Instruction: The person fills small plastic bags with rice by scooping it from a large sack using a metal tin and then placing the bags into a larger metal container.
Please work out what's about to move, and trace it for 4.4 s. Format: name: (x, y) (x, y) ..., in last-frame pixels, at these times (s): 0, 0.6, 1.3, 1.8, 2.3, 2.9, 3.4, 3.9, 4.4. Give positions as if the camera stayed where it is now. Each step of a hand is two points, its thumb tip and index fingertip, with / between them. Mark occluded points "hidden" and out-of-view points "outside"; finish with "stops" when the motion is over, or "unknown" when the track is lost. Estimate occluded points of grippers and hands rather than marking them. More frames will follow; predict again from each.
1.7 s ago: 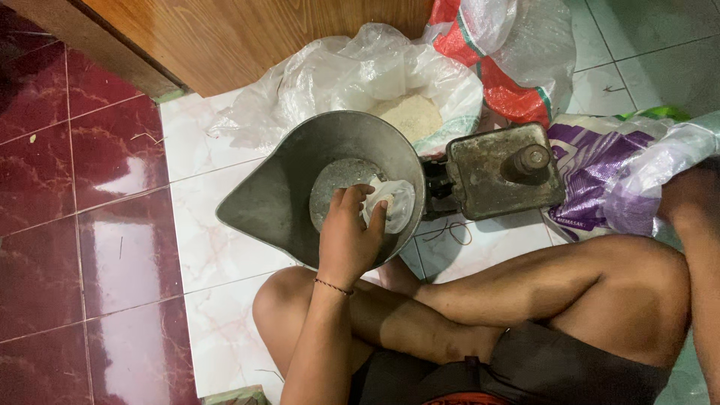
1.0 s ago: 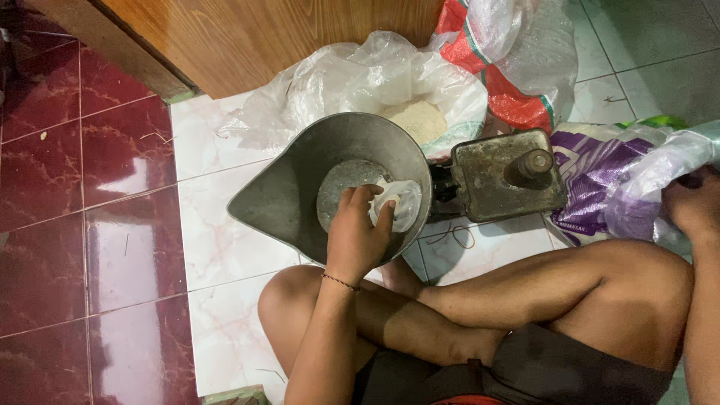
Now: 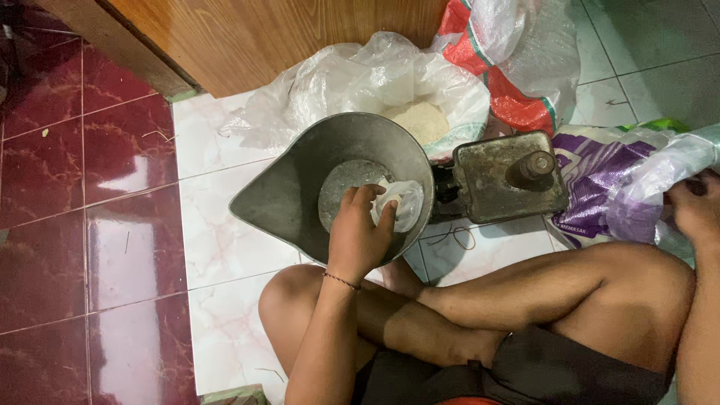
rusty metal tin: (694, 187) (706, 214) (500, 172) (430, 166) (415, 169) (414, 169) (446, 160) (594, 192) (708, 213)
left hand: (392, 204)/(383, 194) (390, 204)/(378, 193) (383, 197)/(381, 197) (379, 194)/(376, 195) (380, 193)/(377, 195) (380, 195)/(378, 192) (382, 194)/(377, 191) (386, 197)/(379, 193) (402, 208)/(375, 181)
right hand: (668, 179)/(677, 172) outside (531, 189)/(550, 156) (430, 210)/(458, 172) (415, 208)/(439, 175) (412, 209)/(438, 180) (454, 196)/(489, 156) (636, 211)/(629, 183) outside

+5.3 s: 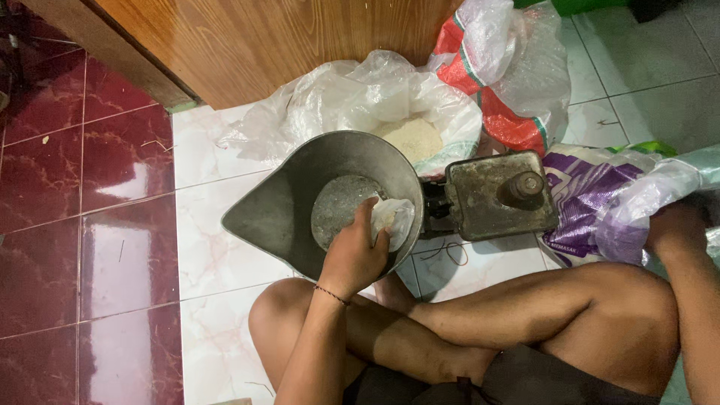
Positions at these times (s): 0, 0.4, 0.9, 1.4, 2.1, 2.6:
rusty metal tin: hidden hidden (693, 207) (699, 235) (482, 203) (417, 196)
left hand: (385, 233)/(375, 203) (380, 235)/(376, 202) (382, 232)/(374, 200) (384, 236)/(374, 200) (381, 222)/(372, 223) (377, 216)/(368, 221)
right hand: (647, 227)/(653, 221) (642, 220)/(647, 208) (673, 200)/(668, 195) outside/(718, 243) (493, 228)/(521, 193) (408, 238)/(436, 204)

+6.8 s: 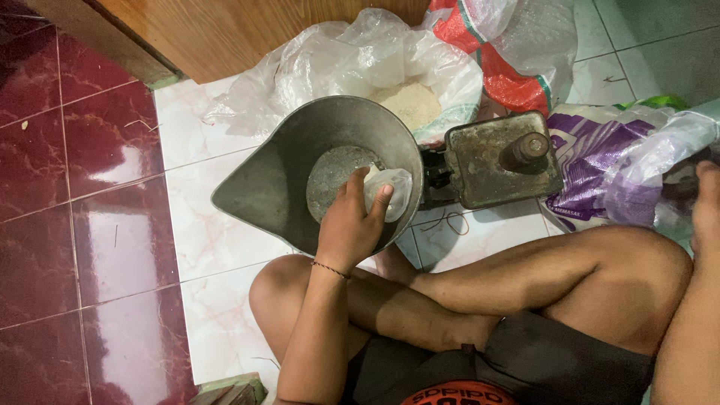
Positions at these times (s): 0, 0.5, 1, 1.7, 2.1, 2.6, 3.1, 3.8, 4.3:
rusty metal tin: hidden hidden (666, 176) (437, 156) (412, 161) (411, 162) (412, 164) (435, 153) (402, 177)
small clear plastic bag: (389, 191) (390, 191) (391, 191) (387, 189) (386, 194) (384, 198) (384, 199) (388, 188) (370, 172)
left hand: (388, 189)/(366, 171) (390, 187)/(368, 171) (374, 178)/(367, 170) (388, 190)/(372, 173) (375, 184)/(369, 188) (374, 183)/(372, 189) (374, 184)/(373, 189) (375, 183)/(374, 189) (371, 190)/(373, 187)

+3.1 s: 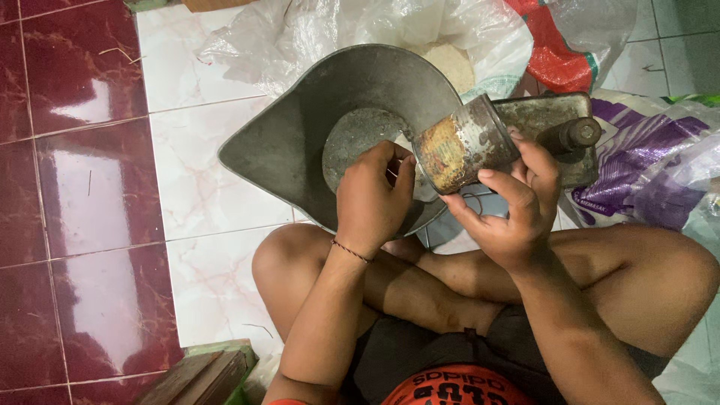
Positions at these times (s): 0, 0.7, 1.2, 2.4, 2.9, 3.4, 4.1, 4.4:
rusty metal tin: (465, 145) (491, 135) (451, 159) (504, 143) (702, 162) outside outside (717, 173)
small clear plastic bag: (419, 180) (425, 168) (406, 147) (426, 171) stops
right hand: (449, 189)/(487, 175) (464, 190)/(522, 161) (447, 193)/(466, 191) (483, 200)/(573, 157) (664, 200)/outside (709, 194)/outside (678, 161)/(696, 143) (690, 172)/(703, 157)

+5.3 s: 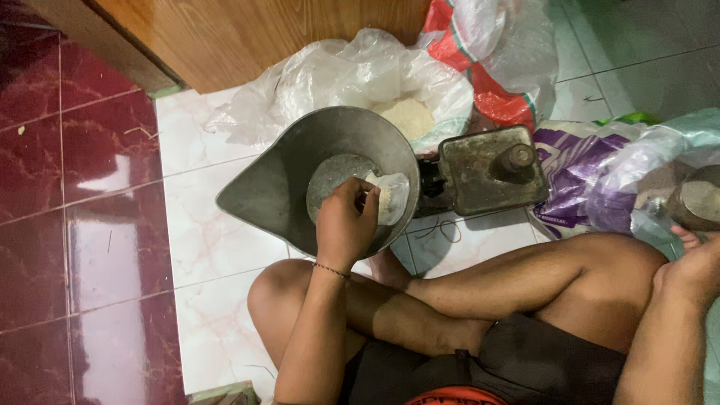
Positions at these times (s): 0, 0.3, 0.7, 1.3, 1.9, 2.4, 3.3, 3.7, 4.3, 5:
rusty metal tin: (698, 200) (582, 160) (445, 154) (416, 164) (411, 168) (412, 170) (429, 164) (412, 177) (458, 157) (541, 191)
left hand: (375, 193)/(373, 197) (378, 192)/(375, 195) (379, 193)/(375, 195) (379, 194)/(371, 182) (380, 194)/(372, 184) (380, 194)/(373, 186) (379, 194)/(374, 187) (376, 194)/(371, 189) (379, 193)/(372, 188) (379, 178)/(380, 171)
right hand: (719, 225)/(706, 213) (604, 183)/(638, 159) (449, 192)/(485, 152) (410, 205)/(435, 173) (406, 207)/(432, 181) (408, 208)/(432, 187) (423, 205)/(462, 169) (411, 210)/(431, 202) (453, 198)/(502, 163) (555, 214)/(579, 190)

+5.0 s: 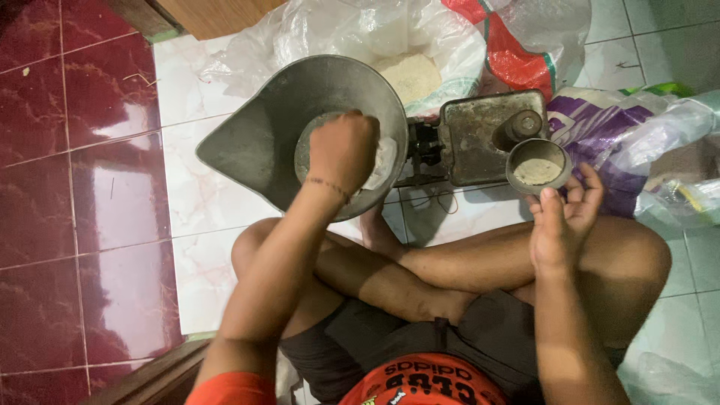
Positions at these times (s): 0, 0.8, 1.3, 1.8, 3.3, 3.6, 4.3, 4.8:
rusty metal tin: (538, 168) (554, 173) (707, 187) (651, 161) (442, 122) (396, 125) (403, 121) (554, 164)
small clear plastic bag: (381, 163) (371, 155) (379, 158) (380, 156) (375, 154) (363, 159) (363, 156) (371, 159)
left hand: (363, 141)/(365, 134) (370, 165)/(341, 142) (365, 173)/(351, 146) (376, 182)/(362, 143) (362, 143)/(351, 148) (354, 147)/(346, 150) (357, 144)/(349, 148) (362, 151)/(352, 148)
right hand: (548, 193)/(580, 170) (569, 198)/(603, 173) (696, 193)/outside (653, 161)/(685, 139) (426, 166)/(469, 126) (382, 170)/(402, 137) (392, 171)/(428, 137) (574, 191)/(596, 166)

